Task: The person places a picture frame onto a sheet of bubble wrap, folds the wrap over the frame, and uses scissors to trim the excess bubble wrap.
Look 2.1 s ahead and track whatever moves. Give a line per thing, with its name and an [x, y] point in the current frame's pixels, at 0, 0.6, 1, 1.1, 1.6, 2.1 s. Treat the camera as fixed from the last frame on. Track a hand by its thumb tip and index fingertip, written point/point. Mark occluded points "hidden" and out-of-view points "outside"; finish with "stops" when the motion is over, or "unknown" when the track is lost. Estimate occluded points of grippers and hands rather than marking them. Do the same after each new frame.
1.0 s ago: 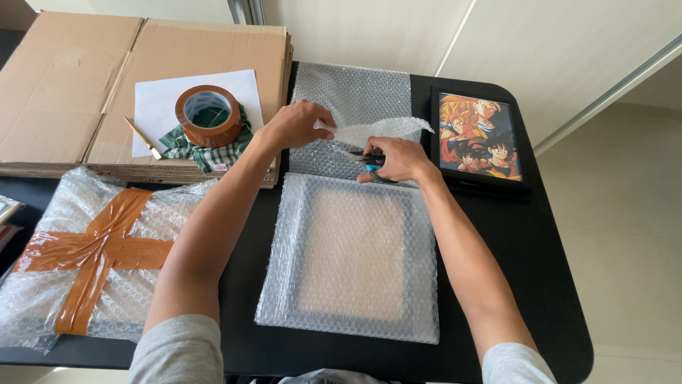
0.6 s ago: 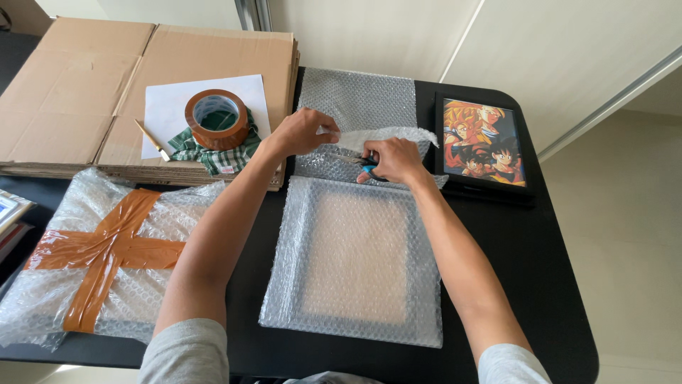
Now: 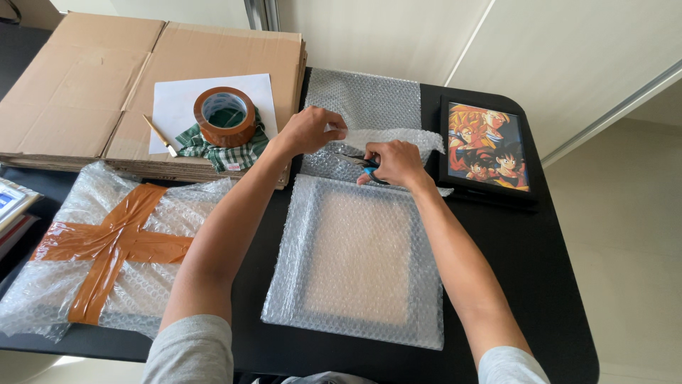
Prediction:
scissors with blue and black handles: [365, 163] [353, 163] [350, 163] [348, 164] [357, 165] [346, 163]
left hand: [345, 137]/[345, 133] [351, 136]/[350, 130] [351, 130]/[350, 122] [351, 131]/[350, 123] [344, 125]/[344, 114] [345, 127]/[346, 119]
right hand: [357, 184]/[369, 160] [348, 175]/[356, 155] [344, 178]/[353, 157] [337, 183]/[351, 157] [343, 187]/[356, 156] [337, 180]/[349, 159]

